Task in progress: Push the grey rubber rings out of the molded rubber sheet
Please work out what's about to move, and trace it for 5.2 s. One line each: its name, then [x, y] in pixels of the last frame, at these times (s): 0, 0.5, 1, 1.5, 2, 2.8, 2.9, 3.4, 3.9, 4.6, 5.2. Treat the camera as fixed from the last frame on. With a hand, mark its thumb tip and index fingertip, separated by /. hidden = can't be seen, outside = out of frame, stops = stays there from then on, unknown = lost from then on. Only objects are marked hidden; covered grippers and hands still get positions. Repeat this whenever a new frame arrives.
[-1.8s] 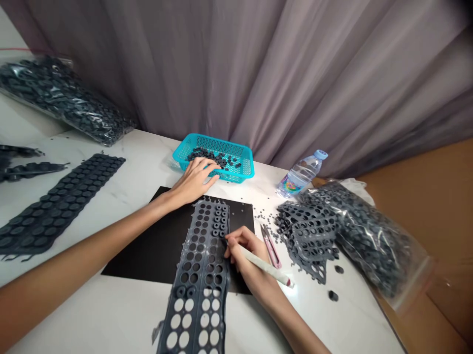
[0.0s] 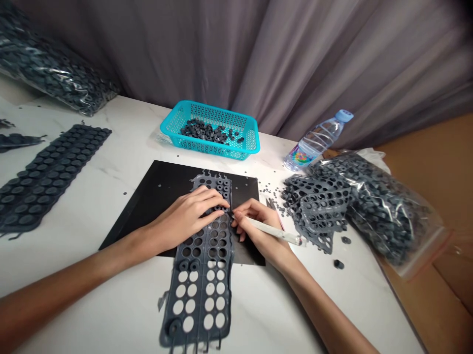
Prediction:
white craft knife: [267, 229] [267, 229] [266, 236] [270, 232] [261, 232] [257, 231] [257, 231] [259, 232] [269, 228] [266, 231] [268, 223]
grey rubber ring: hidden hidden hidden hidden hidden [222, 210] [221, 210] [217, 206] [212, 200] [224, 141] hidden
left hand: [224, 212]/[228, 209] [223, 212]/[228, 210] [221, 199]/[227, 202] [210, 193]/[215, 191] [214, 211]/[218, 205] [216, 211]/[223, 206] [217, 210]/[223, 207] [211, 186]/[210, 189] [210, 196]/[220, 197] [228, 139]/[233, 143] [227, 215]/[231, 199]
right hand: [235, 212]/[237, 217] [235, 213]/[237, 219] [235, 219]/[238, 225] [237, 209]/[239, 216] [227, 213]/[228, 218] [226, 214]/[227, 219] [226, 214]/[228, 219] [227, 211]/[229, 216] [235, 203]/[235, 208] [233, 204]/[233, 211] [240, 202]/[239, 207]

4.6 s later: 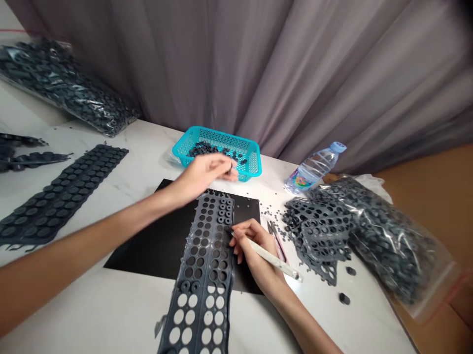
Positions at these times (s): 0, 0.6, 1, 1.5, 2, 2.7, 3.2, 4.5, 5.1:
white craft knife: [268, 257] [270, 248] [267, 250] [265, 251] [266, 251] [272, 254] [263, 251] [256, 243] [259, 246]
grey rubber ring: hidden hidden hidden hidden [230, 228] [213, 206] hidden hidden hidden
left hand: [233, 165]/[238, 169] [229, 237]/[234, 221] [227, 242]/[230, 227] [223, 233]/[228, 228] [224, 230]/[231, 228] [211, 206]/[213, 204] [218, 201]/[221, 198] [218, 230]/[222, 224] [215, 230]/[223, 223]

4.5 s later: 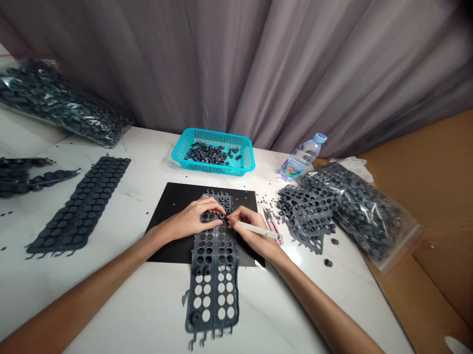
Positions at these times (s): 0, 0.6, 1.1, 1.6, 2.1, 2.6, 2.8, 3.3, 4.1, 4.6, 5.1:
white craft knife: [253, 228] [256, 230] [255, 232] [257, 230] [264, 229] [263, 231] [262, 231] [263, 233] [260, 224] stops
grey rubber ring: hidden [224, 216] [225, 218] [209, 191] [218, 207] [219, 206] [218, 203] hidden hidden hidden hidden
left hand: [221, 221]/[224, 216] [219, 221]/[225, 215] [221, 219]/[226, 217] [210, 190]/[210, 191] [215, 203]/[222, 203] [217, 205]/[224, 203] [216, 201]/[223, 200] [219, 166]/[227, 159] [226, 224]/[232, 210] stops
right hand: [231, 219]/[230, 223] [231, 219]/[230, 222] [231, 221]/[230, 224] [233, 217]/[233, 221] [237, 211]/[236, 216] [235, 213]/[235, 219] stops

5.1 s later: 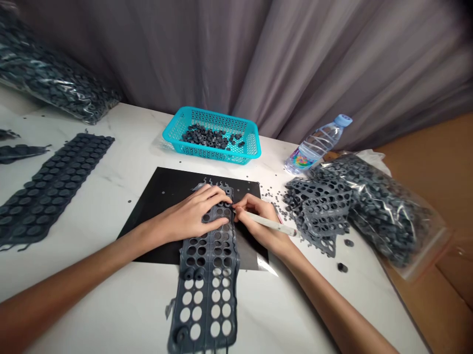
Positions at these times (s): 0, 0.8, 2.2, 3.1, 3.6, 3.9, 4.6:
white craft knife: [267, 222] [274, 220] [256, 213] [253, 216] [259, 213] [265, 212] [260, 213]
grey rubber ring: hidden hidden hidden [222, 199] [199, 175] [212, 183] [213, 192]
left hand: [227, 218]/[232, 204] [214, 181]/[216, 178] [218, 208]/[225, 201] [219, 204]/[226, 196] [200, 168]/[203, 172] [211, 181]/[216, 183] [213, 186]/[218, 192]
right hand: [238, 210]/[238, 214] [243, 200]/[241, 204] [234, 204]/[235, 207] [231, 205]/[231, 208] [235, 198]/[236, 203] [239, 193]/[239, 198] [235, 195]/[236, 201]

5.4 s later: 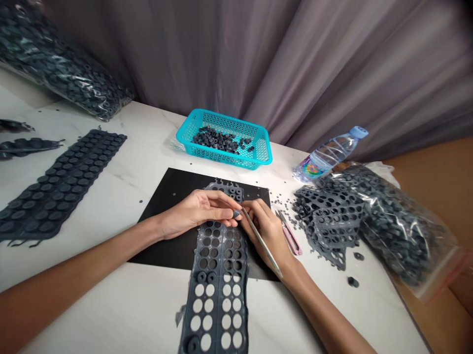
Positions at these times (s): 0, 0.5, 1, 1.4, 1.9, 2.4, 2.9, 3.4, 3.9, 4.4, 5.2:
white craft knife: [262, 242] [253, 244] [241, 247] stops
pink thread snips: [289, 234] [289, 234] [289, 232] [278, 212] [252, 219] [248, 216] [247, 216] [247, 217] [247, 217] [246, 217] [284, 199]
left hand: [234, 214]/[240, 209] [236, 218]/[239, 211] [236, 216]/[237, 213] [235, 218]/[235, 211] [233, 212]/[230, 203] stops
right hand: [243, 213]/[238, 211] [243, 215]/[233, 204] [281, 223]/[291, 222] [280, 216]/[278, 223] [256, 222]/[243, 222] [252, 225]/[243, 208] [253, 224]/[243, 207] [251, 224]/[241, 208] [250, 224]/[240, 208] [251, 224]/[240, 209] [283, 202]/[274, 199]

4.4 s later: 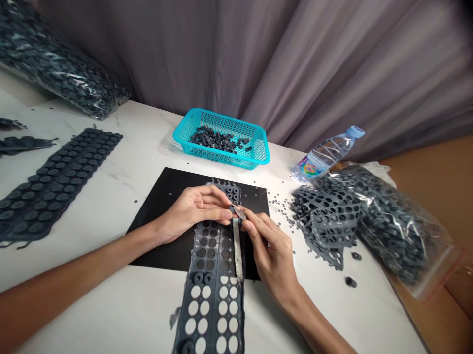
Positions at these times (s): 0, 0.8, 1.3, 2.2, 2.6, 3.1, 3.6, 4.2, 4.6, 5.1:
grey perforated rubber sheet: [217, 266] [217, 266] [217, 266] [216, 280] stops
white craft knife: [237, 247] [237, 247] [237, 247] [263, 245] [289, 230] [284, 227] [281, 226] [278, 225] [277, 230] [284, 227]
pink thread snips: [243, 216] [281, 199] [281, 202] [290, 214] stops
left hand: [230, 215]/[228, 204] [230, 213]/[228, 205] [224, 145]/[230, 142] [230, 243]/[235, 202] [237, 210]/[244, 205] [238, 207]/[241, 206] [236, 202]/[240, 206] [237, 203]/[240, 207] [237, 208]/[241, 211] [233, 185]/[231, 183]
right hand: [248, 223]/[237, 208] [280, 201]/[272, 199] [280, 204]/[278, 199] [260, 235]/[242, 213] [270, 213]/[265, 215] [250, 211]/[249, 211] [248, 211]/[247, 213] [247, 212]/[245, 213] [246, 214]/[244, 216] [252, 206]/[249, 207]

